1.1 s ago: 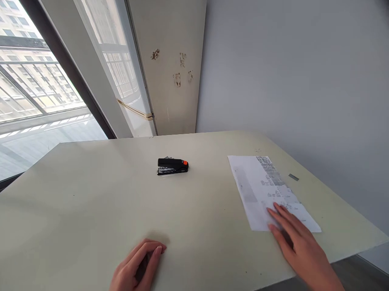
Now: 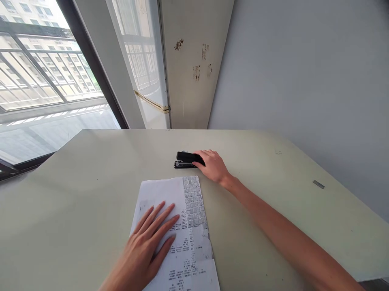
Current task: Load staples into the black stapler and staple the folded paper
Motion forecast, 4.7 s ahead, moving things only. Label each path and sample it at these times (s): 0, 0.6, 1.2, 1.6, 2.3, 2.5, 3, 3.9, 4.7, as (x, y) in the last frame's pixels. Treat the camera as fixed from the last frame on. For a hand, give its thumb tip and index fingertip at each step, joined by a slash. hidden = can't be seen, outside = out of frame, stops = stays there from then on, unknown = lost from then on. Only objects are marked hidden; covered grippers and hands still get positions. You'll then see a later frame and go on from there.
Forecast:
black stapler with orange button: (190, 159) (230, 181) (229, 183) (230, 182) (231, 182) (231, 182) (232, 183) (239, 182) (240, 183)
folded white printed paper: (173, 234) (173, 217) (177, 209) stops
left hand: (173, 240)/(181, 216) (178, 212)/(183, 191) (189, 171)/(188, 163) (192, 156)/(191, 155) (201, 155)/(199, 157) (203, 156)/(202, 157) (218, 188)/(211, 178) (201, 171)/(202, 171) (201, 173)/(206, 172)
right hand: (194, 162)/(192, 155) (234, 181)/(229, 177) (244, 171)/(232, 176) (244, 170)/(231, 171) (243, 170)/(232, 173) (234, 182)/(229, 177) (232, 187)/(228, 179) (240, 186)/(237, 181) (240, 186)/(237, 181)

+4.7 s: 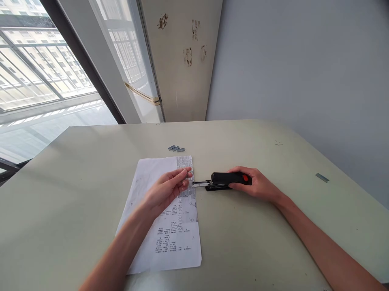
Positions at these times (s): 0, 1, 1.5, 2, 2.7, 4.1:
left hand: (186, 171)/(192, 170) (204, 185)/(212, 180) (204, 187)/(208, 180) (203, 185)/(206, 182) (203, 189)/(206, 188) (204, 185)/(206, 183)

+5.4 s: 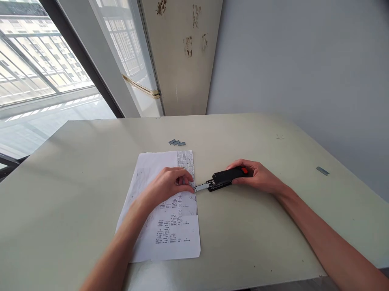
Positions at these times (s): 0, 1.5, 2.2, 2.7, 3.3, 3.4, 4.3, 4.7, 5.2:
black stapler with orange button: (230, 177) (222, 183) (223, 186) (224, 188) (221, 193) (221, 193) (213, 196) (213, 197) (224, 189)
folded white printed paper: (160, 204) (161, 203) (151, 225) (165, 220) (170, 217) (170, 217) (175, 214) (177, 214) (178, 213)
left hand: (195, 191)/(191, 185) (190, 225)/(192, 201) (147, 288)/(169, 254) (169, 276)/(193, 242) (205, 257)/(206, 223) (204, 247)/(208, 215) (211, 235)/(212, 206) (211, 235)/(212, 207) (211, 235)/(211, 203)
right hand: (231, 182)/(228, 173) (224, 189)/(223, 179) (226, 192)/(224, 182) (226, 195)/(224, 185) (216, 170)/(213, 171) (205, 169)/(203, 170) (193, 174)/(191, 170) (193, 175)/(191, 171) (192, 179)/(189, 166)

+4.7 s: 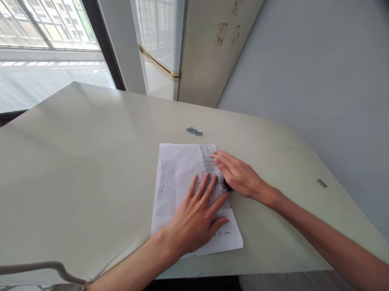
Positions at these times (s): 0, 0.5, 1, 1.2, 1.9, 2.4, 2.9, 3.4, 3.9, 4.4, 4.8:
black stapler with orange button: (231, 185) (244, 180) (236, 184) (241, 183) (287, 207) (320, 202) (306, 177) (227, 158) (224, 159) stops
folded white printed paper: (191, 196) (193, 196) (187, 197) (181, 200) (188, 208) (265, 194) (291, 194) stops
left hand: (228, 220)/(229, 194) (227, 219)/(229, 191) (222, 221)/(228, 197) (213, 223)/(223, 200) (163, 228)/(176, 200) (258, 208)/(255, 184) (266, 192)/(275, 180) (209, 163)/(208, 155) (208, 162)/(206, 161) (208, 165)/(209, 156) (177, 129)/(185, 133)
right hand: (216, 161)/(209, 158) (212, 165)/(208, 154) (235, 163)/(221, 156) (243, 189)/(235, 176) (286, 212)/(281, 202) (323, 209)/(313, 197) (304, 181)/(300, 175) (228, 162)/(225, 155) (241, 150)/(227, 154) stops

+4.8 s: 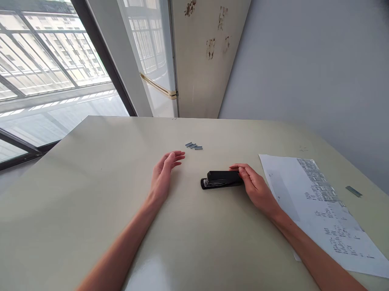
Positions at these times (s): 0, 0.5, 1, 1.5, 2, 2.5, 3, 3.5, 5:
black stapler with orange button: (223, 179) (222, 180) (225, 179) (201, 191) (229, 172) (215, 169) (198, 155) (193, 149) (194, 145)
short strip of silver staples: hidden (196, 184) (195, 172) (179, 178) (168, 172) (171, 173) (174, 173) (178, 173) (359, 194)
left hand: (172, 153)/(181, 154) (169, 154)/(178, 160) (174, 158)/(187, 162) (177, 168)/(188, 169) (182, 169)/(181, 164) (195, 183)/(197, 164) (178, 165)/(183, 163) (178, 165)/(186, 163) (186, 163)/(197, 162)
right hand: (240, 168)/(230, 170) (239, 170)/(229, 170) (231, 183)/(227, 176) (214, 195)/(198, 200) (230, 179)/(235, 171) (213, 175)/(219, 166) (196, 159)/(201, 151) (192, 151)/(197, 145) (354, 194)/(350, 190)

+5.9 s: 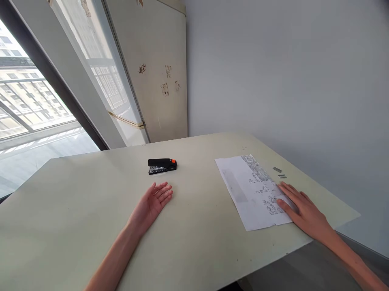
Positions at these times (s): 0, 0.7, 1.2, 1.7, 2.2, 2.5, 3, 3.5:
black stapler with orange button: (162, 166) (162, 166) (162, 166) (162, 166) (162, 169) (176, 168) (208, 187) (208, 187)
folded white printed paper: (252, 190) (228, 206) (209, 220) (165, 234) (152, 244) (145, 247) (152, 229) (156, 224)
left hand: (157, 184)/(166, 183) (164, 185)/(172, 187) (179, 195)/(183, 198) (167, 219)/(171, 197) (153, 222)/(159, 202) (148, 223)/(154, 204) (156, 212)/(161, 194) (187, 198)/(190, 189)

